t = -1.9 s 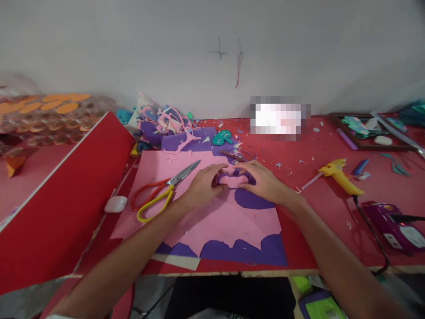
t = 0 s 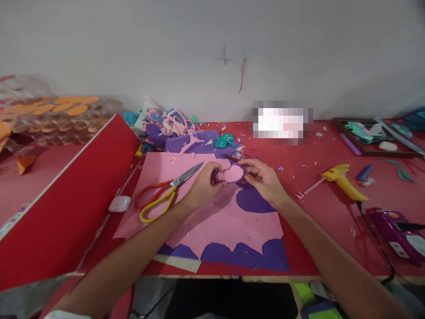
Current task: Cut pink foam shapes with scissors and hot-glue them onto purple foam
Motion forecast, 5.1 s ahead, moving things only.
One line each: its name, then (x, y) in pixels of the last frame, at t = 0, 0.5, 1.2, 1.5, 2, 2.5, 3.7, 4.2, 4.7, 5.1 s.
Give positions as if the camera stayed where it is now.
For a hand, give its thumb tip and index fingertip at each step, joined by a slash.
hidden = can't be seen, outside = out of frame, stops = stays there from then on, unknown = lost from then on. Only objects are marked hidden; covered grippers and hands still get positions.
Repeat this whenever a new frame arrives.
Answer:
small pink foam cutout: (230, 174) (231, 176) (232, 177) (229, 168) (246, 207) (243, 194) (244, 194) (235, 182) stops
small purple foam cutout: (236, 168) (235, 167) (236, 167) (243, 182) stops
yellow hot glue gun: (340, 175) (340, 175) (340, 175) (340, 175) (338, 174) (346, 166) (274, 162) (283, 159) (282, 160) (279, 162)
scissors with red and yellow handles: (173, 184) (173, 184) (173, 184) (173, 184) (173, 184) (173, 184) (173, 184) (173, 184) (173, 183) (182, 179)
left hand: (222, 183)/(221, 175) (221, 182)/(225, 172) (223, 180)/(223, 179) (222, 173)/(220, 172) (237, 203)/(240, 206) (229, 191)/(236, 190) (230, 191)/(235, 192) (203, 171)/(206, 164) (176, 207)/(168, 179) (185, 194)/(176, 176)
right hand: (244, 175)/(239, 165) (244, 176)/(239, 166) (252, 168)/(248, 161) (262, 173)/(255, 167) (333, 182)/(341, 181) (344, 172)/(340, 180) (267, 170)/(268, 178) (275, 167)/(270, 172) (273, 167)/(268, 174) (271, 170)/(267, 177)

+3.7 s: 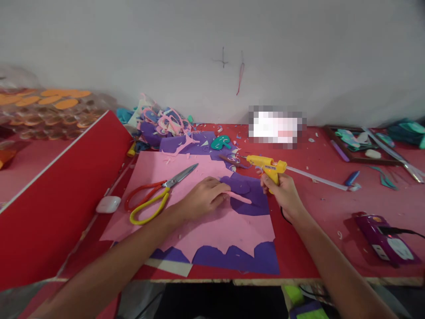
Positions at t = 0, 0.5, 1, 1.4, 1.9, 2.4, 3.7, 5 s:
small pink foam cutout: (238, 197) (217, 182) stops
yellow hot glue gun: (268, 166) (278, 163) (277, 164) (274, 165) (266, 164) (224, 172) stops
scissors with red and yellow handles: (165, 185) (165, 185) (167, 184) (176, 181) (199, 178) stops
left hand: (224, 194)/(229, 195) (197, 173)/(201, 165) (169, 209)/(161, 180) (178, 196)/(170, 177) (194, 183)/(195, 174) (195, 181)/(190, 179) stops
right hand: (261, 173)/(262, 181) (269, 171)/(264, 176) (267, 170)/(262, 178) (265, 174)/(261, 180) (258, 171)/(256, 185) (220, 182)/(229, 192) stops

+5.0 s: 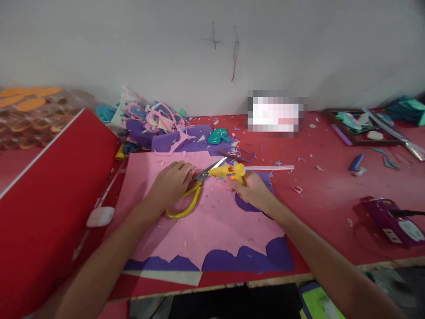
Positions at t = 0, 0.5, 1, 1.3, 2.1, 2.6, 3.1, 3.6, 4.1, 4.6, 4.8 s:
small pink foam cutout: (220, 183) (220, 183) (220, 183) (220, 183) (236, 182) (237, 181) (217, 156) (218, 158) stops
yellow hot glue gun: (230, 171) (229, 172) (232, 170) (237, 164) (267, 157) (270, 162) (258, 176) (254, 177) (258, 174) (265, 171) (272, 168)
scissors with red and yellow handles: (199, 177) (199, 178) (198, 177) (200, 178) (210, 175) stops
left hand: (193, 179)/(189, 178) (196, 180)/(189, 178) (192, 174)/(188, 177) (195, 177)/(194, 182) (232, 188)/(225, 184) (218, 187)/(224, 185) (202, 163)/(206, 167) (203, 167)/(206, 169) stops
right hand: (226, 178)/(235, 190) (227, 180)/(237, 190) (228, 177)/(231, 185) (234, 167)/(231, 182) (260, 166)/(263, 173) (268, 168)/(266, 176) (257, 183)/(257, 183) (252, 182)/(252, 182) (256, 179)/(255, 181) (263, 177)/(266, 182) (269, 174)/(276, 181)

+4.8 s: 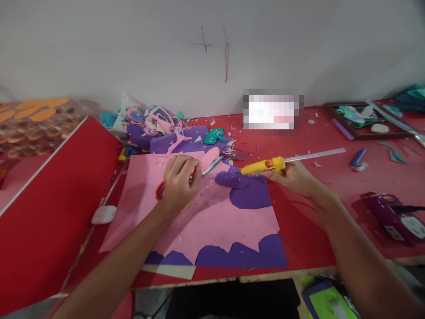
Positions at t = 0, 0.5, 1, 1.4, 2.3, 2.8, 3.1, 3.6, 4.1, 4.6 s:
yellow hot glue gun: (266, 166) (277, 160) (261, 168) (249, 175) (253, 174) (266, 170) (268, 170) (269, 168) (271, 167) (265, 173)
right hand: (261, 172)/(270, 178) (272, 167)/(284, 175) unknown

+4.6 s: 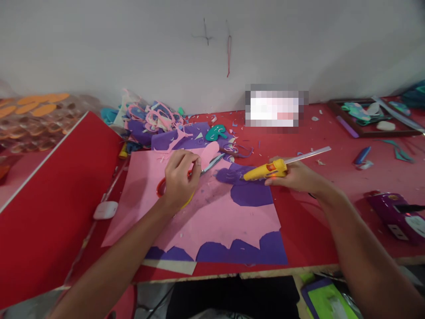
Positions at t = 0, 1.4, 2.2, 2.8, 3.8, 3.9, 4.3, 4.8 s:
yellow hot glue gun: (267, 170) (248, 173) (253, 168) (254, 173) (263, 173) (263, 173) (263, 179) (270, 177)
right hand: (262, 181)/(262, 174) (241, 179)/(253, 179) (247, 175)/(261, 176) (248, 180)/(262, 178) (257, 179)/(270, 177) (258, 178)/(270, 178) (257, 184)/(275, 185) (263, 184)/(272, 182)

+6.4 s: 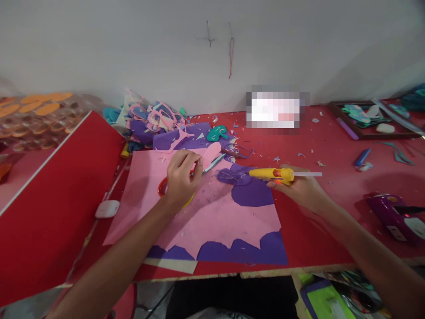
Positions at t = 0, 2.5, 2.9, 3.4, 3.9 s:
right hand: (268, 181)/(279, 183) (267, 186)/(273, 186) (268, 186)/(272, 188) (267, 188)/(273, 192) (268, 186)/(272, 188)

